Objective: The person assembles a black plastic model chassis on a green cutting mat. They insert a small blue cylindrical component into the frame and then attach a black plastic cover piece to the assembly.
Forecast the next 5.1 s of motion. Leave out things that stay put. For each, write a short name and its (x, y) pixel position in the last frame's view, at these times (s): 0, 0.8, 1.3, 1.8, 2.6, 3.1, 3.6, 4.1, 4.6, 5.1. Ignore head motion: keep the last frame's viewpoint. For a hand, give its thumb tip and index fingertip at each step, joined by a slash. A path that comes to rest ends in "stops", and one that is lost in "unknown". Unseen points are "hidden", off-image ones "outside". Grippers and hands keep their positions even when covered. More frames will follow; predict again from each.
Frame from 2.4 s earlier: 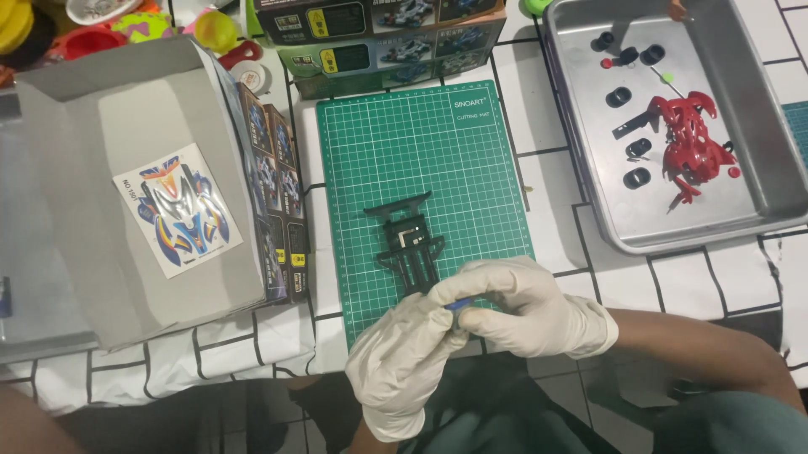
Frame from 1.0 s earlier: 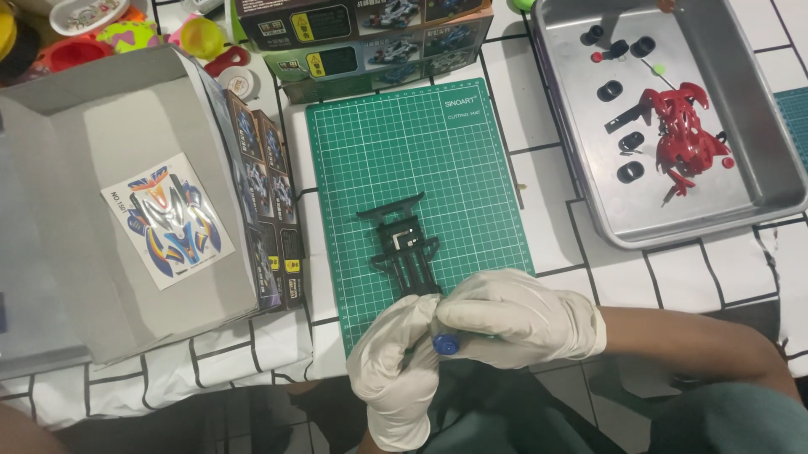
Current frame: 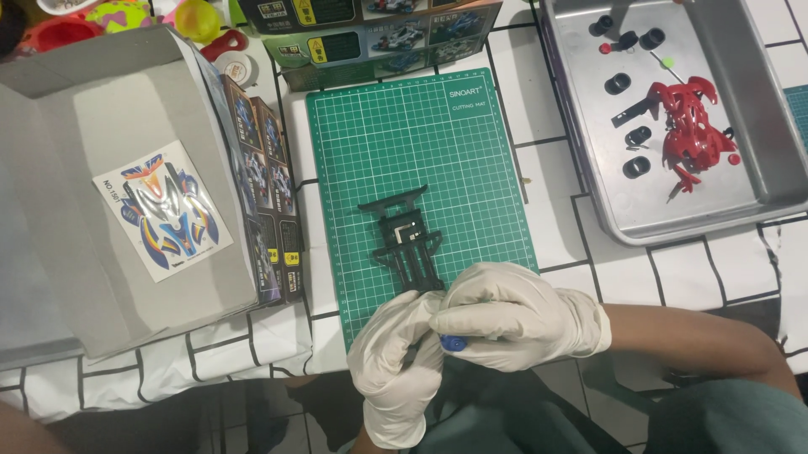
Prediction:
small motor with blue cap: (452, 342) (446, 361) (447, 364) (461, 327) (448, 307) (449, 311) (459, 328) (458, 286) (411, 280) (374, 261)
left hand: (442, 322)/(437, 309) (443, 330)/(440, 308) (438, 328)/(437, 310) (442, 327)/(438, 309) (454, 317)/(433, 306) (458, 320)/(439, 305) (470, 333)/(462, 354) (465, 311)/(441, 283) (405, 297)/(396, 266) (391, 293)/(350, 237)
right hand: (443, 338)/(431, 317) (453, 366)/(437, 341) (443, 366)/(436, 342) (455, 337)/(452, 310) (452, 313)/(443, 286) (450, 319)/(434, 284) (459, 344)/(444, 309) (452, 300)/(450, 265) (440, 270)/(428, 240) (389, 263)/(380, 262)

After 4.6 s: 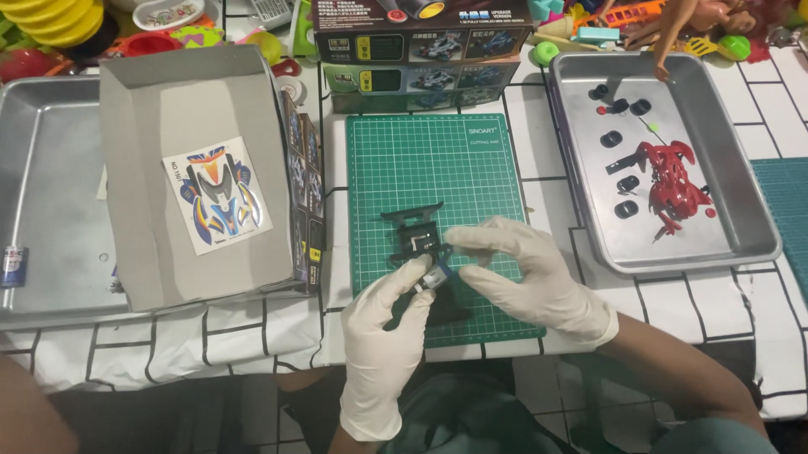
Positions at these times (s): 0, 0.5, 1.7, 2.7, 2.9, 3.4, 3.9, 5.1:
small motor with blue cap: (433, 277) (402, 257) (412, 241) (414, 243) (413, 239) (422, 242) (427, 238) (428, 239)
left hand: (426, 293)/(421, 263) (412, 289)/(380, 237) (450, 310)/(400, 250) (450, 312)/(400, 251) (450, 313)/(400, 248) (451, 310)/(402, 248) (451, 313)/(398, 249) (431, 333)/(393, 253)
right hand: (461, 269)/(455, 239) (414, 261)/(409, 256) (422, 249)/(418, 242) (460, 234)/(420, 237) (470, 231)/(422, 236) (469, 231)/(425, 236) (476, 228)/(429, 235) (627, 191)/(634, 196)

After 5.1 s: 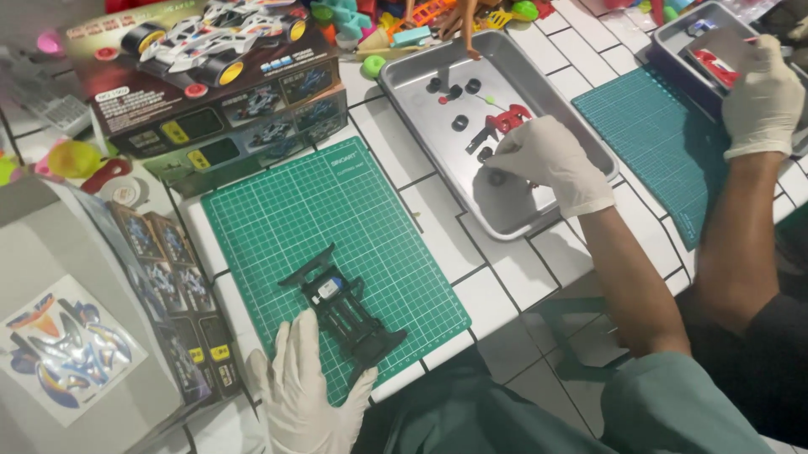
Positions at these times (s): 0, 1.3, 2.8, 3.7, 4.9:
small metal contact piece: hidden (387, 279) (372, 323) (370, 332) (371, 331)
left hand: (375, 369)/(304, 313) (363, 358)/(311, 323) (345, 341)/(355, 345) (346, 337)/(352, 347) (355, 341)/(359, 344)
right hand: (490, 165)/(497, 167) (388, 285)/(384, 276) (389, 311)/(369, 315) (392, 315)/(367, 326) (393, 312)/(370, 325)

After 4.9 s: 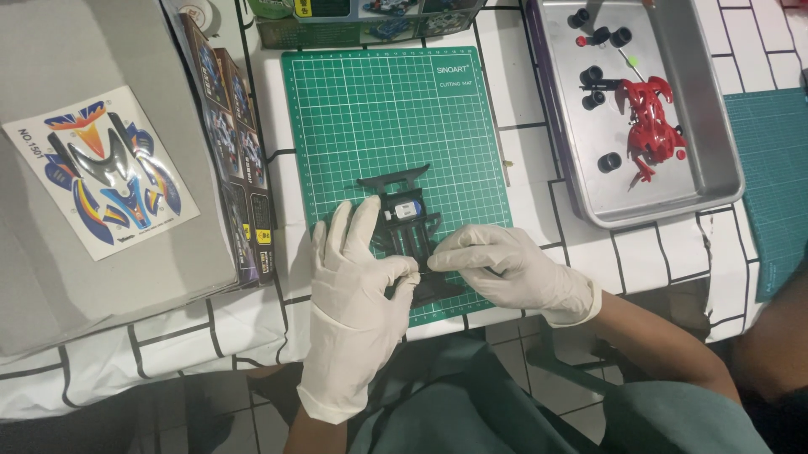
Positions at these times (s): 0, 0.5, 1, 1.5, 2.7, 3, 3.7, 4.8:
left hand: (414, 275)/(416, 280) (417, 277)/(419, 272) (406, 275)/(413, 285) (410, 275)/(421, 278) (405, 272)/(406, 278) (412, 274)/(413, 279) (414, 274)/(417, 282) (416, 280)/(410, 262)
right hand: (457, 259)/(435, 264) (476, 258)/(435, 265) (466, 252)/(440, 261) (464, 250)/(439, 261) (474, 257)/(436, 267) stops

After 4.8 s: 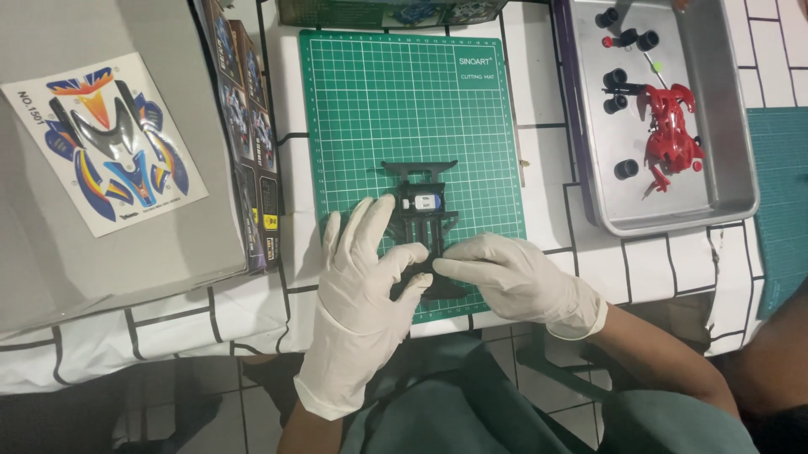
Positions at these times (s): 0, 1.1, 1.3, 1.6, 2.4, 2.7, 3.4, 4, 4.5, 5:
blue and white AA battery: hidden outside outside outside outside hidden (528, 276) (455, 230) (449, 228) (435, 236)
blue and white AA battery: hidden outside outside outside (22, 360) (45, 383) (492, 296) (447, 373) (449, 343) (445, 344)
left hand: (427, 276)/(421, 257) outside outside outside outside (15, 371)/outside (512, 297)/(492, 281) (478, 372)/(425, 360) (451, 301)/(423, 336) (452, 309)/(421, 330)
right hand: (485, 255)/(440, 263) (488, 273)/(466, 228) (484, 275)/(462, 227) (485, 289)/(463, 238) (490, 263)/(479, 286) (496, 268)/(483, 225) (530, 283)/(525, 269) (449, 219)/(449, 213) (444, 219)/(446, 215) (435, 237)/(434, 217)

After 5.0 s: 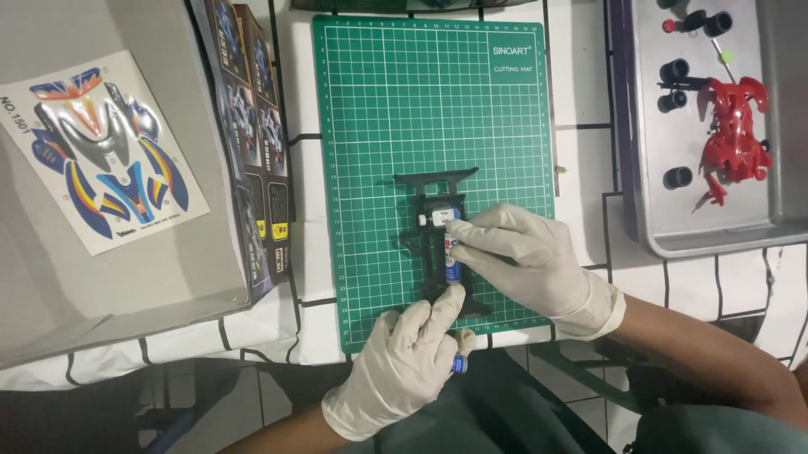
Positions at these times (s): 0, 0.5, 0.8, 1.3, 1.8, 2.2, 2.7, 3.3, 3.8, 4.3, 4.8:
black plastic chassis: (438, 246) (435, 246) (436, 246) (436, 245) (436, 245) (436, 245) (436, 245) (433, 241) (440, 245) (462, 238) (490, 276)
blue and white AA battery: (457, 363) (452, 363) (451, 373) (431, 340) (449, 313) (447, 304) (448, 298) (422, 288) (474, 320) stops
left hand: (466, 331)/(432, 349) (464, 336)/(431, 349) (464, 334)/(428, 359) (416, 344)/(424, 315) (446, 304)/(441, 266) (458, 293)/(431, 301) (454, 300)/(439, 284) (446, 317)/(428, 304) (439, 320)/(438, 324) (498, 353)/(490, 344) (429, 283)/(401, 248)
right hand: (451, 250)/(452, 230) (452, 240)/(450, 238) (459, 238)/(457, 237) (489, 250)/(480, 250) (463, 303)/(460, 284) (466, 274)/(453, 276) (454, 303)/(435, 263) (431, 279)/(430, 272) (485, 289)/(482, 269) (498, 297)/(530, 268) (497, 228)/(487, 200)

